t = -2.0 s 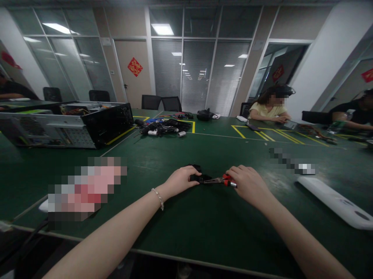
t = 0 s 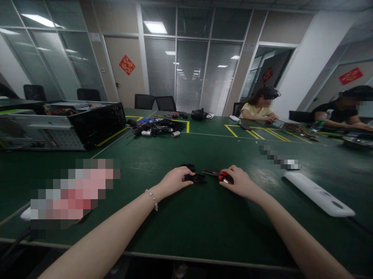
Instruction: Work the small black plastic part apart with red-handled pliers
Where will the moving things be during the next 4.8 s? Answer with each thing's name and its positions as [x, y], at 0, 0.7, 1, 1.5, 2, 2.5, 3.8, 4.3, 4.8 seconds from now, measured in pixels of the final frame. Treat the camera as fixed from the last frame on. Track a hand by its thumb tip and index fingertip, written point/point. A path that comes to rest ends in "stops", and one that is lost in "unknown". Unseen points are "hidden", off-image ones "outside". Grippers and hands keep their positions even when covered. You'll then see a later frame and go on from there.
right hand: [222, 182]/[222, 173] [202, 181]/[200, 181] [199, 185]/[199, 183] [199, 183]/[198, 184] [200, 181]/[200, 182] [220, 168]/[220, 169] [197, 179]/[198, 178] [198, 180]/[198, 180] [218, 181]/[217, 166]

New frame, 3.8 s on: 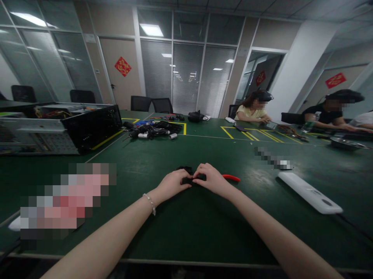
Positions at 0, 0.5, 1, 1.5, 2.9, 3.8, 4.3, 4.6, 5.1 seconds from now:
red-handled needle-nose pliers: [226, 179] [226, 179] [220, 177] [221, 179] [233, 163] [232, 168] [236, 163] [237, 164] [217, 176]
right hand: [194, 181]/[195, 180] [195, 182]/[195, 183] [215, 183]/[214, 168] [228, 186]/[220, 174] [233, 165]/[225, 157] [233, 163]/[226, 165] [239, 160]/[233, 157] [233, 162]/[229, 160] [219, 181]/[215, 175]

